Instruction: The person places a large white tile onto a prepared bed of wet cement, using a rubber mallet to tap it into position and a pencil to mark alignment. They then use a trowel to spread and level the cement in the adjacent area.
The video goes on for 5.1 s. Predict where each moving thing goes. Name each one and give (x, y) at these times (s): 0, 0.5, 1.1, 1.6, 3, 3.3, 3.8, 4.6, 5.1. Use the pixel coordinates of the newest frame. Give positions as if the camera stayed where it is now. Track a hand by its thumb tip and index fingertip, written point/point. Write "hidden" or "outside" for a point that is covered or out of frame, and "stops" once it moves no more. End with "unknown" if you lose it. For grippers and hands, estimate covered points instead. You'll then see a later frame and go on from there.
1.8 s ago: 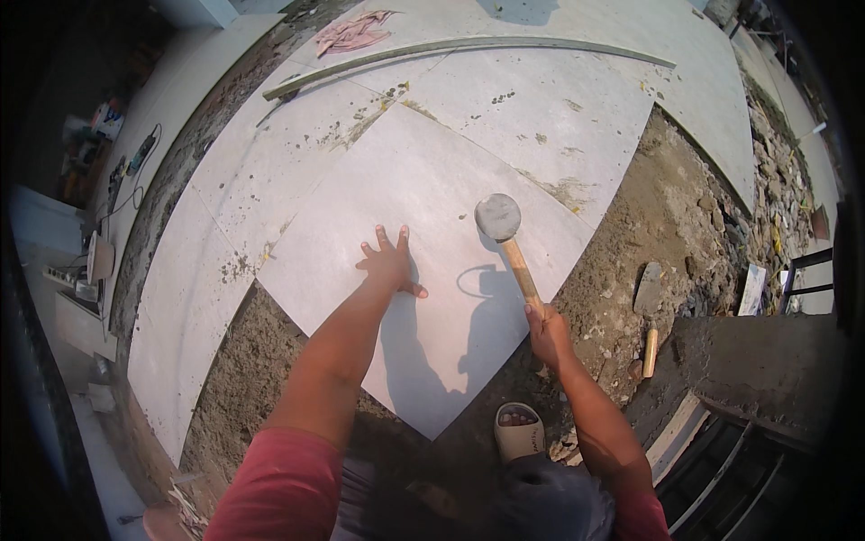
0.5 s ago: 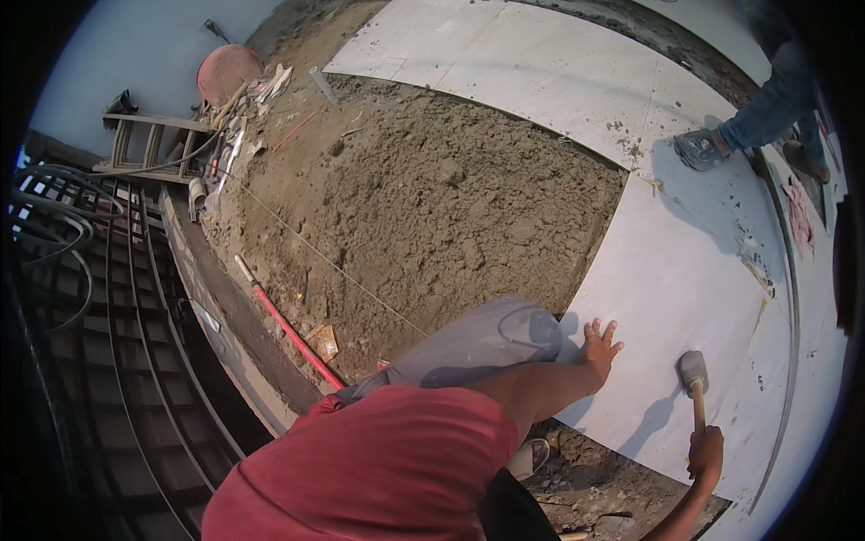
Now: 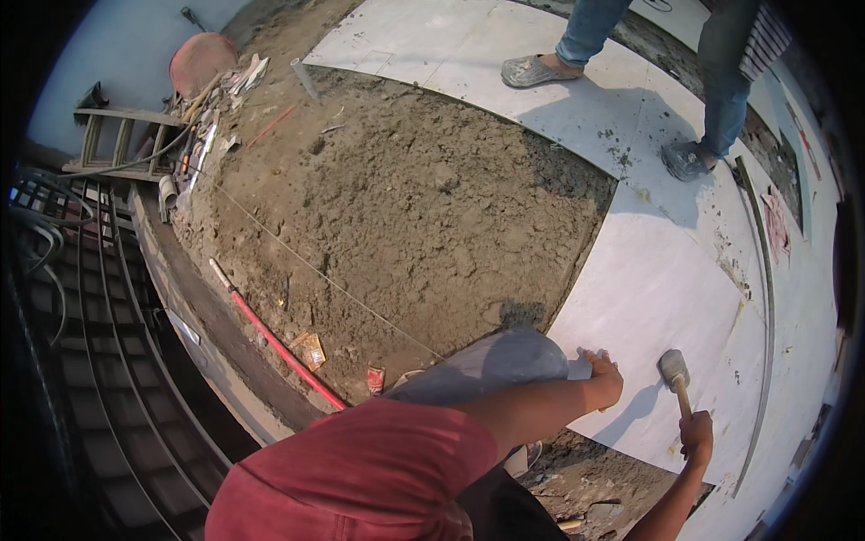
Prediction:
rubber mallet with wooden handle: (680, 388) (676, 384) (678, 386) (679, 389) (708, 383) (747, 408) (779, 357) (730, 315) (723, 400)
left hand: (589, 408)/(610, 362) (597, 380)/(600, 329) (599, 382)/(601, 332) (571, 374)/(582, 345) unknown
right hand: (686, 417)/(685, 428) (682, 414)/(685, 423) (684, 419)/(684, 427) (685, 417)/(689, 422) (662, 417)/(644, 421) (697, 427)/(686, 427) (728, 393)/(712, 392) (693, 360)/(674, 372) (682, 427)/(663, 433)

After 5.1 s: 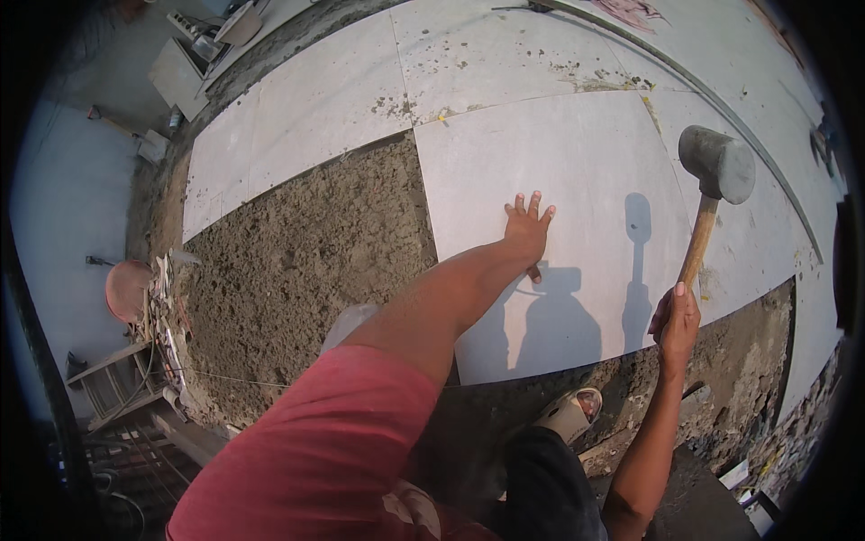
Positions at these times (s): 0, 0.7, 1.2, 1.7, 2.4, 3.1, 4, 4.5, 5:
rubber mallet with wooden handle: (707, 210) (657, 308) (610, 281) (609, 273) (608, 273) (671, 410) (681, 354) (757, 181) (749, 220)
left hand: (532, 284)/(550, 206) (515, 290)/(529, 216) (514, 281)/(517, 229) (428, 366)/(416, 351) (450, 393)/(442, 372) (520, 299)/(508, 267) (517, 299)/(506, 265) (519, 275)/(506, 242) (522, 278)/(508, 244)
right hand: (681, 282)/(666, 304) (631, 374)/(612, 388) (596, 341)/(590, 354) (592, 336)/(589, 344) (591, 335)/(590, 342) (648, 410)/(626, 405) (630, 384)/(621, 390) (730, 283)/(750, 265) (745, 265)/(750, 266)

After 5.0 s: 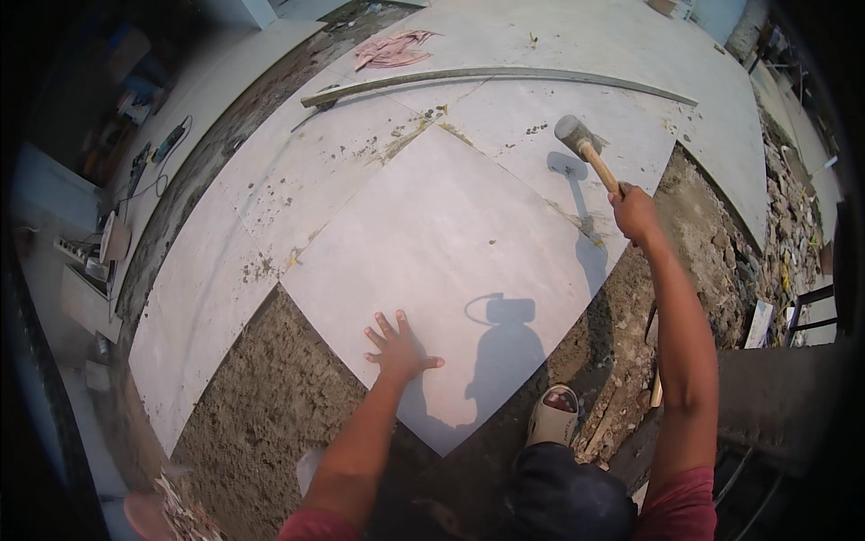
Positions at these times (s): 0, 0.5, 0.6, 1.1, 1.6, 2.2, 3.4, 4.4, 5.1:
rubber mallet with wooden handle: (588, 151) (598, 139) (587, 97) (625, 164) (650, 184) (543, 133) (487, 278) (490, 295) (490, 293)
left hand: (432, 347)/(405, 328) (432, 349)/(405, 327) (439, 347)/(412, 325) (431, 347)/(405, 321) (428, 346)/(401, 319) (438, 351)/(409, 324) (445, 383)/(429, 346) outside outside
right hand: (609, 191)/(618, 185) (620, 181)/(623, 190) (616, 148)/(623, 148) (647, 214)/(646, 226) (663, 256)/(660, 250) (562, 165)/(566, 169) (517, 305)/(509, 299) (543, 287)/(538, 276) (542, 291)/(536, 274)

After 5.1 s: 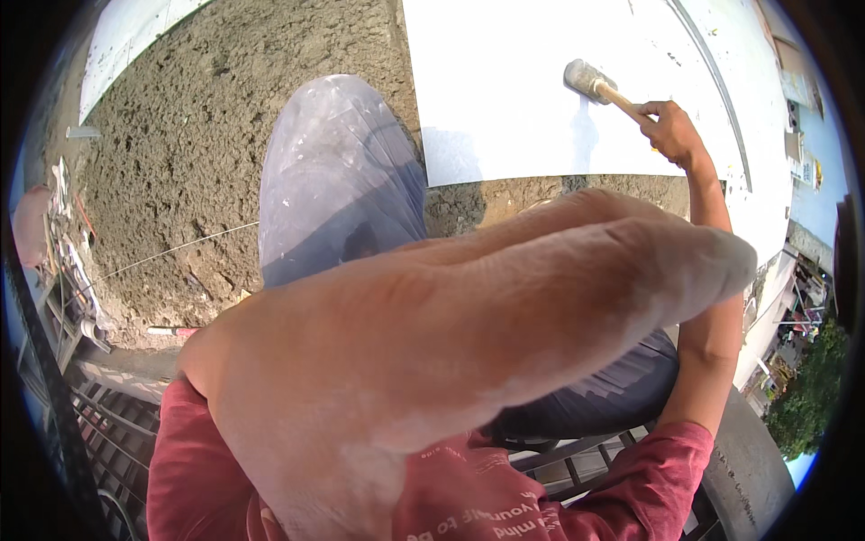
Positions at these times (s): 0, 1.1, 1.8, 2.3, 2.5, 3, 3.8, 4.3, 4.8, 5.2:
rubber mallet with wooden handle: (607, 92) (610, 91) (586, 112) (575, 118) stops
steel trowel with wooden handle: (631, 266) (631, 266) (631, 266) (631, 266) (631, 266) (651, 240) (685, 270) (768, 252) hidden (504, 51)
left hand: (425, 486)/(552, 348) (365, 211)/(312, 128) (365, 211)/(310, 129) (334, 200)/(296, 122) (327, 192)/(290, 115) (361, 188)/(324, 108) (445, 401)/(349, 327) (289, 466)/(281, 416) (268, 464)/(285, 465) (300, 477)/(291, 436)
right hand: (648, 129)/(643, 118) (643, 134)/(637, 119) (555, 178)/(576, 167) (679, 198)/(677, 201) (627, 272)/(627, 280) (624, 262)/(630, 266) (645, 329)/(639, 326) (712, 315)/(706, 316) (751, 270)/(727, 286) (615, 201)/(604, 207)

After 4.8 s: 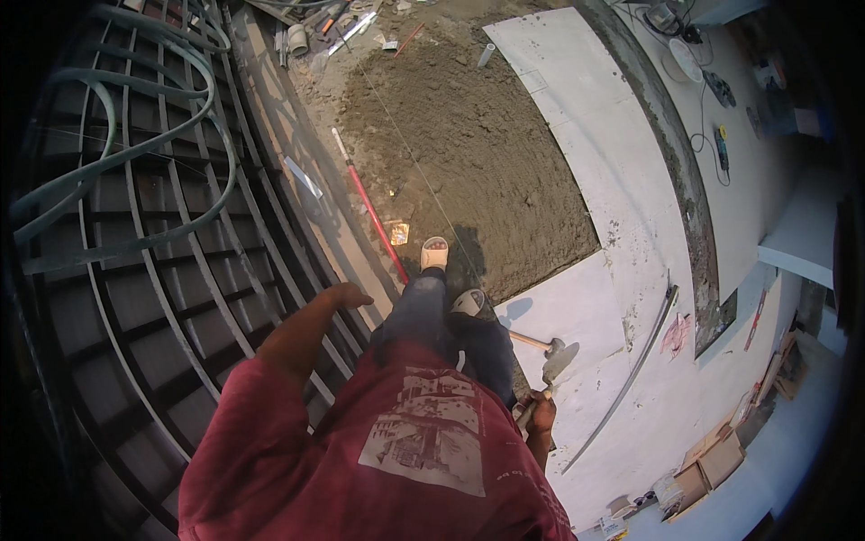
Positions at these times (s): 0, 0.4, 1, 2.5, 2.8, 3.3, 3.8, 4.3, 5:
steel trowel with wooden handle: (556, 369) (543, 338) (550, 333) outside outside outside outside outside outside
left hand: (371, 301)/(353, 303) (383, 320)/(391, 305) (370, 256)/(362, 264) outside outside outside outside outside outside
right hand: (537, 391)/(530, 393) (530, 361)/(526, 361) (534, 354)/(529, 355) outside/(464, 5) outside (381, 7)/(372, 12) (329, 32)/(325, 34) (341, 40)/(345, 37) (340, 39)/(340, 33)

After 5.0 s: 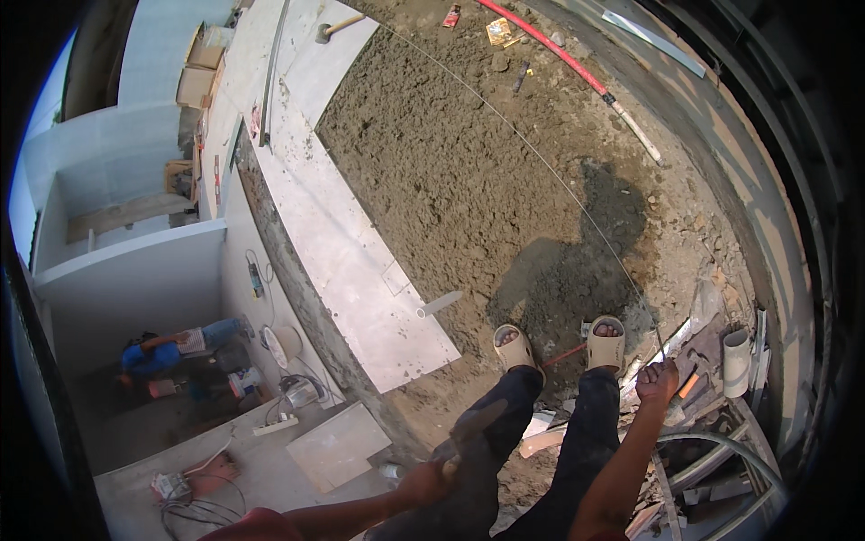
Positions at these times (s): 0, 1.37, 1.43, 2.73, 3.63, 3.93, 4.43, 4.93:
steel trowel with wooden handle: (470, 429) (470, 420) (470, 420) (486, 417) (482, 166) (461, 111) (532, 210) (583, 306)
left hand: (458, 476)/(443, 468) (455, 468)/(436, 459) (454, 465)/(436, 456) (470, 460)/(459, 443) (483, 186)/(471, 192) (465, 132)/(461, 147) (524, 232)/(508, 237) (581, 376)/(564, 358)
right hand: (667, 356)/(665, 368) (671, 356)/(673, 364) (672, 355)/(674, 363) (658, 358)/(636, 375) (522, 416)/(519, 433) (529, 411)/(525, 426) (535, 410)/(529, 425) (593, 385)/(575, 383)

